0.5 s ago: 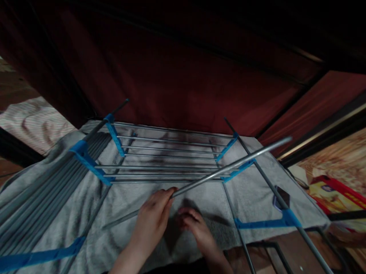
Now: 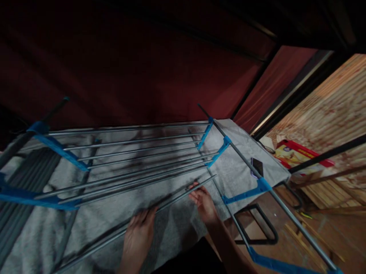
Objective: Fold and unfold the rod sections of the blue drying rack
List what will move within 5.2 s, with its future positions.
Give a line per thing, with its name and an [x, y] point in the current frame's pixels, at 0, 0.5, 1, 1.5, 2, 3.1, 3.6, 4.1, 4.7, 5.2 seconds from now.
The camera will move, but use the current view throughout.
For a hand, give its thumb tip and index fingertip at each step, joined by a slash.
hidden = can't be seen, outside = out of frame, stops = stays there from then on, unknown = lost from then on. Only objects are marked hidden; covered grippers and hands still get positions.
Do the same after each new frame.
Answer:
silver metal rod: [159, 206] [167, 205] [168, 205] [166, 209] [155, 212] [160, 208] [160, 210] [156, 213] [166, 210] [159, 213]
left hand: [149, 217]/[156, 208] [149, 220]/[155, 211] [140, 228]/[144, 222] [129, 236]/[131, 230] [114, 239]/[118, 230] [103, 244]/[103, 233] [101, 247]/[100, 232] [96, 249]/[102, 231] [104, 245]/[109, 234] [119, 240]/[128, 222]
right hand: [195, 190]/[196, 187] [205, 184]/[207, 185] [207, 182]/[209, 190] [208, 184]/[211, 185] [211, 185]/[215, 185] [218, 182]/[224, 179] [214, 184]/[220, 182] [213, 185]/[219, 184] [213, 183]/[215, 183] unknown

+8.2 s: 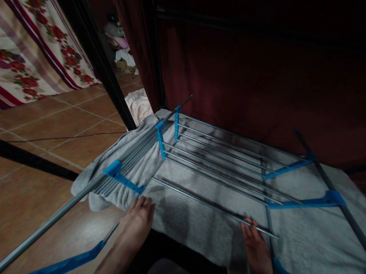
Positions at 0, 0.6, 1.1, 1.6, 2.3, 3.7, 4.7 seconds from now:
silver metal rod: [206, 203] [210, 204] [204, 195] [204, 196] [200, 195] [206, 198] [204, 196]
left hand: [151, 203]/[151, 202] [176, 193]/[187, 188] [172, 186]/[182, 182] [179, 191]/[182, 187] [180, 190]/[182, 187] [164, 180]/[163, 172] [162, 173]/[155, 170]
right hand: [251, 231]/[255, 227] [257, 231]/[258, 228] [269, 226]/[273, 232] [270, 220]/[273, 228] [271, 226]/[276, 229] [273, 237]/[279, 238] [266, 234]/[274, 236]

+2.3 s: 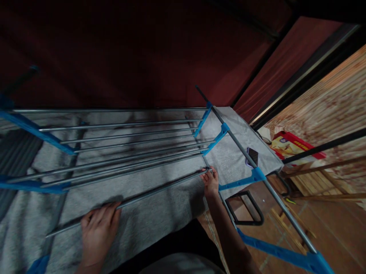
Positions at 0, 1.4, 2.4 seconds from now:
silver metal rod: [146, 194] [153, 192] [151, 192]
left hand: [118, 210]/[120, 204] [79, 223]/[70, 215] [65, 220]/[51, 223]

